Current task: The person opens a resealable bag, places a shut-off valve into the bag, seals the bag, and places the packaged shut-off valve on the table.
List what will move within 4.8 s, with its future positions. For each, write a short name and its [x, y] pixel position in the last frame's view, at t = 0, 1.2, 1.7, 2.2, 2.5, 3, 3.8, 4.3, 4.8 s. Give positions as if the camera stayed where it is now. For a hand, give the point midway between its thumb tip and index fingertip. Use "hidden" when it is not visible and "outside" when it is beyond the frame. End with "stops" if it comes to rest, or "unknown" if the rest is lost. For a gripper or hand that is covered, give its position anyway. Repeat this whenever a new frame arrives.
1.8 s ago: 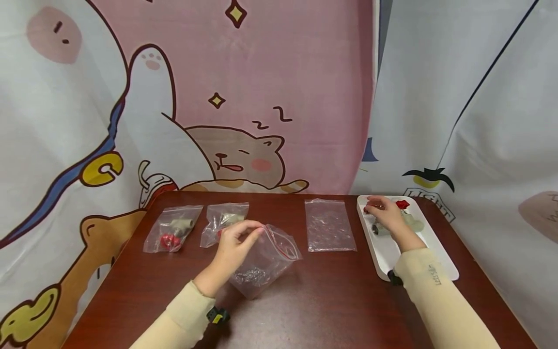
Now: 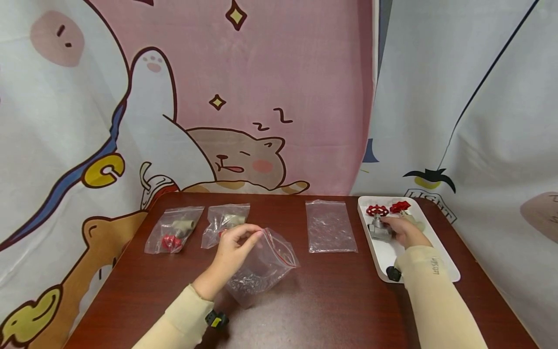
clear resealable bag: [262, 267] [260, 267] [260, 267] [260, 267] [261, 267] [263, 267] [263, 261] [267, 265] [274, 264]
silver shut-off valve with red handwheel: [379, 224] [381, 221] [372, 216] [355, 222] [347, 224] [340, 232] [327, 236] [315, 234] [305, 235]
left hand: [267, 234] [266, 234] [266, 235] [266, 234] [268, 235] [269, 234] [267, 228] [273, 228] [277, 227]
right hand: [389, 221] [386, 218] [379, 210] [359, 217] [356, 220] [350, 229] [338, 233] [328, 233] [317, 234]

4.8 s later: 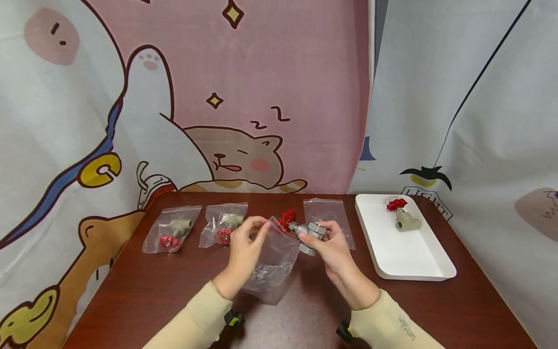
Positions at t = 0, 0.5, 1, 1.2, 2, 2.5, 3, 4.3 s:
clear resealable bag: [273, 262] [273, 262] [267, 269] [266, 271] [263, 274] [259, 274] [263, 271] [256, 252]
silver shut-off valve with red handwheel: [303, 233] [300, 234] [297, 238] [298, 240] [295, 245] [294, 247] [296, 243] [282, 247]
right hand: [315, 232] [310, 236] [307, 237] [308, 239] [304, 242] [300, 239] [304, 235] [289, 241]

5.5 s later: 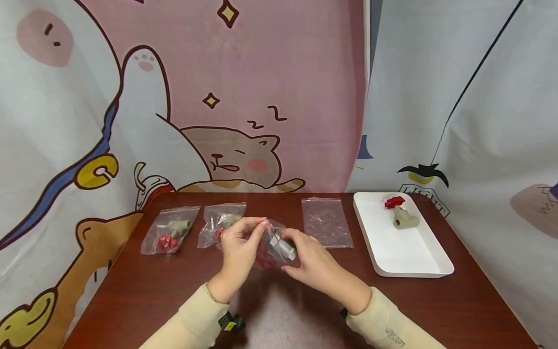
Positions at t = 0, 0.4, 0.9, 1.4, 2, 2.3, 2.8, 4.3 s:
clear resealable bag: [267, 248] [269, 256] [268, 256] [270, 257] [272, 252] [272, 254] [274, 252] [278, 252]
silver shut-off valve with red handwheel: [276, 249] [277, 255] [275, 255] [274, 261] [268, 259] [263, 263] [266, 262] [270, 261]
right hand: [288, 252] [293, 256] [291, 265] [297, 266] [304, 251] [306, 247] [304, 250] [297, 238]

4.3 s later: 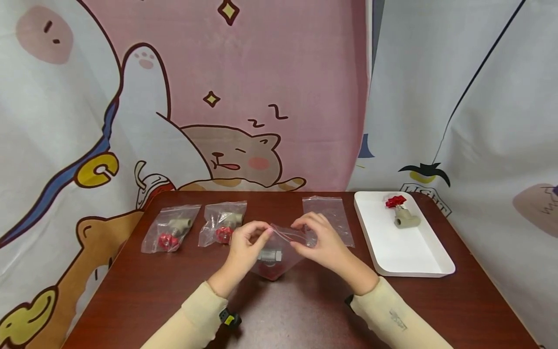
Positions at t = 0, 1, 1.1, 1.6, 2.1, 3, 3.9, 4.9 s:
right hand: [297, 237] [286, 237] [286, 237] [288, 238] [292, 239] [296, 240] [300, 242] [305, 244]

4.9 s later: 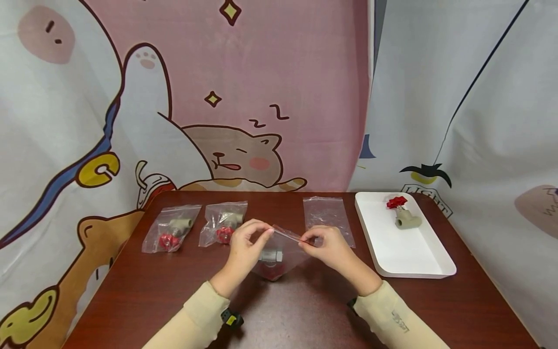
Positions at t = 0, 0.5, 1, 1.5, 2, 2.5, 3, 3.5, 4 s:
left hand: [279, 231] [278, 230] [277, 230] [277, 230] [277, 229] [277, 229] [274, 228] [274, 228] [270, 244]
right hand: [306, 245] [310, 246] [314, 247] [319, 248] [320, 249] [324, 251] [334, 249] [383, 235] [443, 243]

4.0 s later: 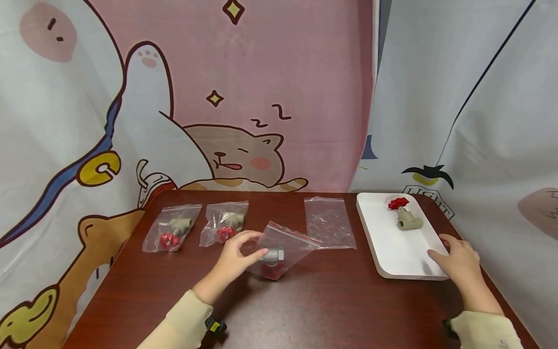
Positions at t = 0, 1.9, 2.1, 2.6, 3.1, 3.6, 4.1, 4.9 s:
clear resealable bag: [281, 251] [280, 226] [280, 222] stops
silver shut-off valve with red handwheel: [273, 260] [278, 238] [278, 231] [278, 227] [278, 223] [278, 218] [277, 223] [277, 223]
left hand: [271, 245] [272, 223] [273, 220] [271, 220] [271, 215] [287, 210] [320, 224] [316, 236]

